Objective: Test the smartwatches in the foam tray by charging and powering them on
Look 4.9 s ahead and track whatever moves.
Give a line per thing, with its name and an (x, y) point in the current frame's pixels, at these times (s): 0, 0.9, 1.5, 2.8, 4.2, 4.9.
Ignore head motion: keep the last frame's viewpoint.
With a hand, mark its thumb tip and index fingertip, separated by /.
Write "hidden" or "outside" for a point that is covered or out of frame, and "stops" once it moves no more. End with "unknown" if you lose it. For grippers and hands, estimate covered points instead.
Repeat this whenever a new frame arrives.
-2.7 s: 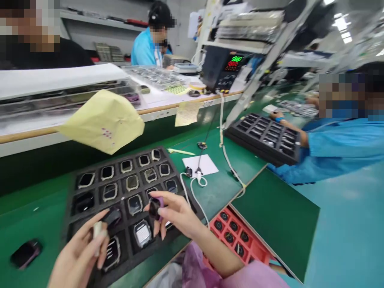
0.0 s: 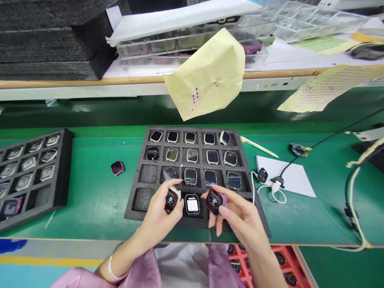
cream-cased smartwatch: (172, 200) (166, 212) (175, 197) (175, 208) stops
purple smartwatch: (215, 201) (228, 215) (214, 198) (209, 202) (211, 204) (212, 204)
left hand: (179, 201)/(181, 183) (175, 210)/(176, 196) (178, 198)/(181, 182) (182, 212)/(184, 198) (183, 211)/(186, 195) (181, 209)/(184, 193)
right hand: (219, 205)/(212, 185) (235, 220)/(224, 196) (219, 200)/(209, 179) (212, 210)/(208, 188) (214, 210)/(204, 188) (215, 211)/(205, 188)

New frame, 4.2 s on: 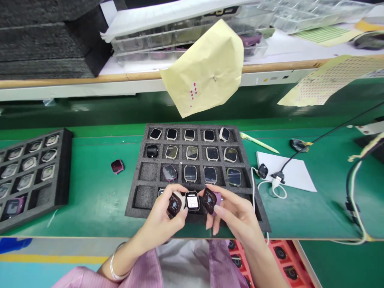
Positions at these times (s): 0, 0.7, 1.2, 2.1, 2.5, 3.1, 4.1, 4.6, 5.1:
cream-cased smartwatch: (175, 204) (174, 203) (175, 202) (172, 200) (178, 198) (181, 200) (176, 199) (151, 173) (165, 160)
purple smartwatch: (211, 200) (211, 201) (210, 199) (212, 201) (212, 198) (214, 202) (248, 208) stops
green-cased smartwatch: (234, 177) (234, 177) (234, 177) (234, 177) (234, 177) (234, 177) (234, 177) (233, 177) (230, 159)
left hand: (183, 207)/(186, 192) (181, 206)/(184, 190) (181, 205)/(184, 192) (183, 203)/(180, 184) (178, 202)/(182, 181) (181, 202)/(186, 183) (182, 198)/(183, 183) (161, 186)/(159, 163) (174, 164)/(171, 153)
right hand: (214, 205)/(204, 184) (214, 207)/(205, 185) (213, 204)/(202, 183) (218, 206)/(210, 181) (215, 199)/(210, 176) (214, 198)/(208, 179) (247, 216)/(245, 191) (233, 173)/(233, 171) (229, 156)/(220, 149)

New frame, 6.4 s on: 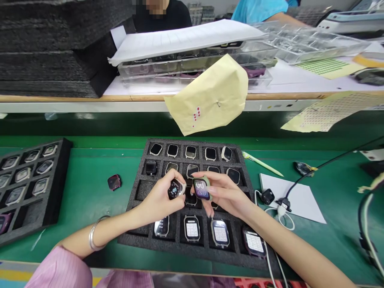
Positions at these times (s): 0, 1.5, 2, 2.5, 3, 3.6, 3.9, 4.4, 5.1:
cream-cased smartwatch: (176, 189) (177, 193) (175, 195) (174, 195) (173, 190) (178, 194) (176, 195) (170, 196) (162, 194)
green-cased smartwatch: (202, 188) (200, 192) (202, 195) (203, 197) (206, 188) (205, 192) (205, 196) (241, 204) hidden
left hand: (181, 196)/(182, 187) (184, 199)/(184, 190) (181, 200)/(182, 191) (184, 203)/(183, 185) (172, 195)/(182, 178) (178, 197)/(186, 183) (181, 197)/(185, 184) (176, 195)/(178, 186) (169, 197)/(169, 183)
right hand: (207, 189)/(194, 175) (206, 195)/(192, 179) (210, 197)/(192, 179) (211, 200)/(193, 180) (206, 189)/(197, 173) (203, 191)/(197, 178) (203, 210)/(198, 181) (239, 212)/(236, 192) (208, 200)/(207, 198)

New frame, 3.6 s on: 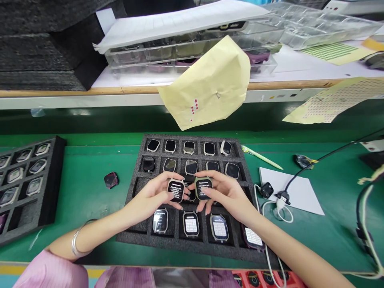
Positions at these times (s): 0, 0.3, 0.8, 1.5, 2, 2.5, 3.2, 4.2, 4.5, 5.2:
cream-cased smartwatch: (176, 190) (174, 193) (164, 195) (156, 196) (152, 187) (156, 188) (156, 188) (156, 190) (156, 191) (148, 193)
green-cased smartwatch: (204, 189) (204, 192) (241, 197) hidden hidden hidden hidden (237, 196) stops
silver smartwatch: hidden hidden (206, 196) (210, 198) (185, 184) (186, 187) (184, 190) (182, 194) (182, 194) (192, 197)
left hand: (176, 194)/(184, 179) (179, 194)/(183, 181) (174, 192)/(175, 182) (166, 194)/(166, 180) (167, 188)/(169, 176) (170, 192)/(174, 176) (168, 193)/(174, 177) (167, 194)/(173, 177) (166, 193)/(171, 178) (162, 193)/(167, 175)
right hand: (201, 187)/(195, 174) (202, 207)/(196, 177) (239, 206)/(236, 186) (207, 195)/(206, 193) (196, 183)/(183, 165) (198, 186)/(183, 171) (193, 189)/(180, 173) (190, 192)/(177, 176) (189, 192)/(177, 177) (200, 196)/(187, 180)

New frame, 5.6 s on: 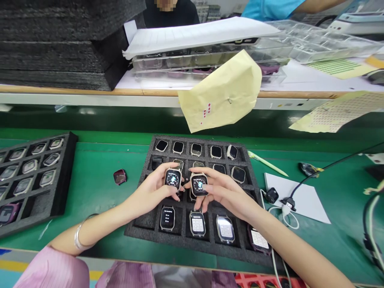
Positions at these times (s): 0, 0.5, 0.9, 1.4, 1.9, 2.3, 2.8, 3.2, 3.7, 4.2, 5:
cream-cased smartwatch: (173, 179) (173, 181) (175, 182) (169, 184) (165, 186) (155, 184) (151, 184) stops
silver smartwatch: (199, 184) (200, 183) (201, 184) (223, 197) (223, 199) (222, 200) (222, 202) (222, 202) hidden hidden hidden
silver smartwatch: (195, 192) (195, 192) (195, 192) (195, 192) (193, 191) (206, 187) (201, 181) (208, 180) (216, 184) (214, 184) (205, 182)
purple smartwatch: hidden hidden hidden hidden hidden (173, 189) (177, 189) (182, 184) (181, 179) (184, 185) (183, 181)
left hand: (178, 188)/(181, 165) (175, 185)/(181, 170) (178, 185)/(183, 171) (177, 182)/(178, 174) (170, 184)/(174, 174) (158, 191)/(161, 177) (174, 187)/(173, 188) (188, 187)/(187, 183) (189, 183)/(187, 173) (192, 188)/(192, 172) (188, 187)/(192, 172)
right hand: (201, 185)/(190, 169) (201, 186)/(192, 169) (197, 188)/(192, 172) (225, 204)/(217, 187) (193, 192)/(192, 189) (197, 187)/(197, 188) (206, 181)/(195, 162) (213, 179)/(202, 165) (214, 187)/(196, 169) (214, 184)/(198, 167) (209, 183)/(197, 168)

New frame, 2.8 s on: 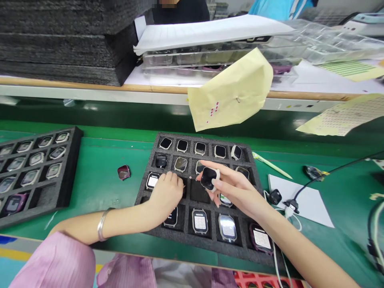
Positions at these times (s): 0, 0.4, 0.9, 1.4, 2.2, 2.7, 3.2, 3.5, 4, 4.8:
silver smartwatch: (209, 178) (217, 178) (222, 182) (220, 182) (213, 180) (217, 181) (215, 181) (214, 181) (218, 183) (208, 181)
purple smartwatch: (181, 187) (187, 181) (185, 177) (188, 183) (187, 179) (184, 179) stops
left hand: (178, 184)/(177, 186) (193, 185)/(191, 181) (194, 181)/(192, 171) (197, 186)/(197, 170) (194, 185)/(198, 170) (192, 183)/(197, 169) (192, 183)/(197, 169) (192, 184)/(197, 170) (190, 183)/(195, 168) (184, 181)/(189, 168)
right hand: (212, 180)/(201, 161) (220, 177)/(209, 164) (220, 185)/(203, 168) (221, 183)/(204, 166) (216, 182)/(203, 167) (221, 183)/(207, 168) (219, 183)/(206, 168) (217, 183)/(206, 169) (222, 186)/(210, 168) (208, 184)/(199, 165)

